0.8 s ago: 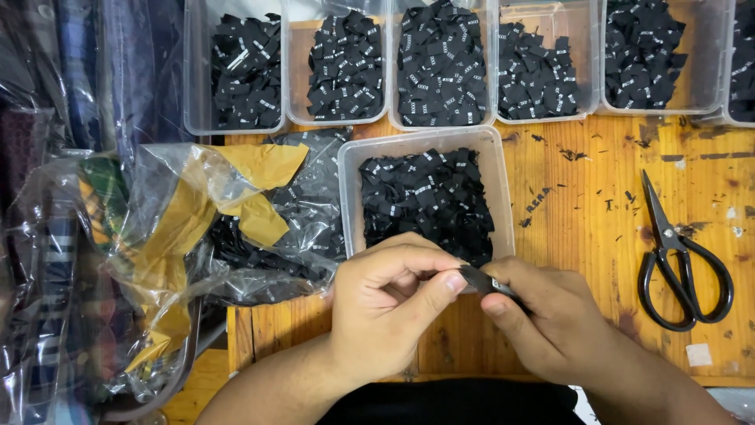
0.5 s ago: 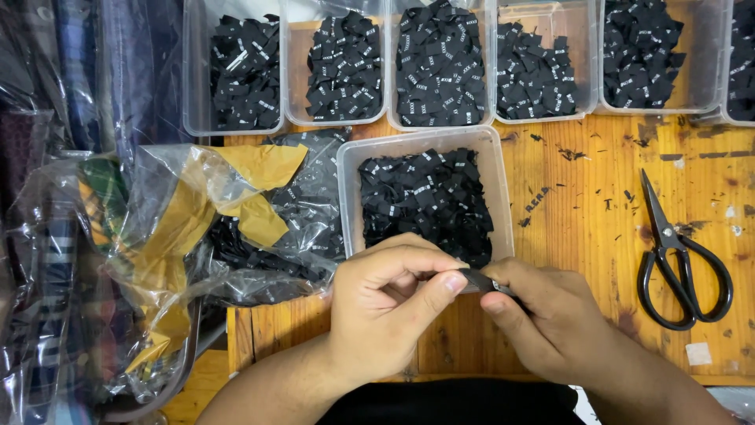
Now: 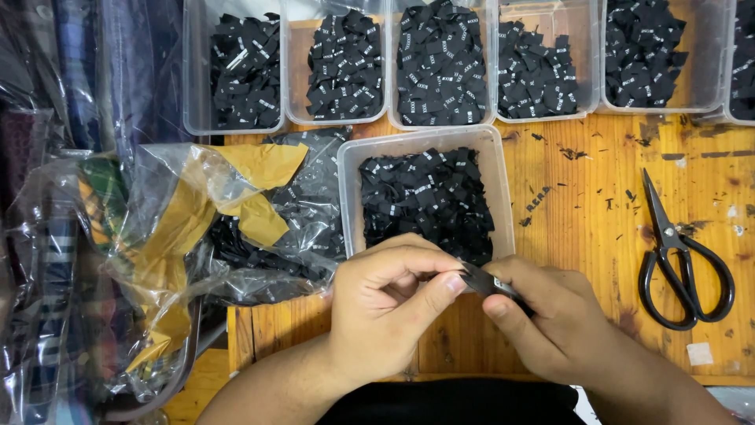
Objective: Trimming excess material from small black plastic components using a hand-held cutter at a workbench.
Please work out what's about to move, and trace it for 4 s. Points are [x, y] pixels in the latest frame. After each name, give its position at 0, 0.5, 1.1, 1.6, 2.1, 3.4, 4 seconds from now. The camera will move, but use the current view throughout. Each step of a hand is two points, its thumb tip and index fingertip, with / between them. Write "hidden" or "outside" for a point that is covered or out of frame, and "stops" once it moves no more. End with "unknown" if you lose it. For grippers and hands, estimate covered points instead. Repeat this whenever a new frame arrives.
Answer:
small black thread snips: [499, 286] [504, 287] [526, 275] [527, 279] [511, 279] [503, 283] [511, 277]
small black label piece: [461, 268] [468, 270] [459, 263] [446, 280] [452, 262] [450, 260] [451, 269]
left hand: [461, 277]/[462, 271] [461, 277]/[464, 267] [430, 260]/[464, 253] [440, 277]/[456, 262] [443, 268]/[462, 248] [449, 273]/[446, 248] [443, 273]/[449, 265]
right hand: [492, 303]/[474, 290] [494, 302]/[478, 295] [521, 292]/[497, 279] [520, 292]/[496, 276] [496, 297]/[481, 262] [492, 302]/[471, 262] [491, 294]/[483, 251]

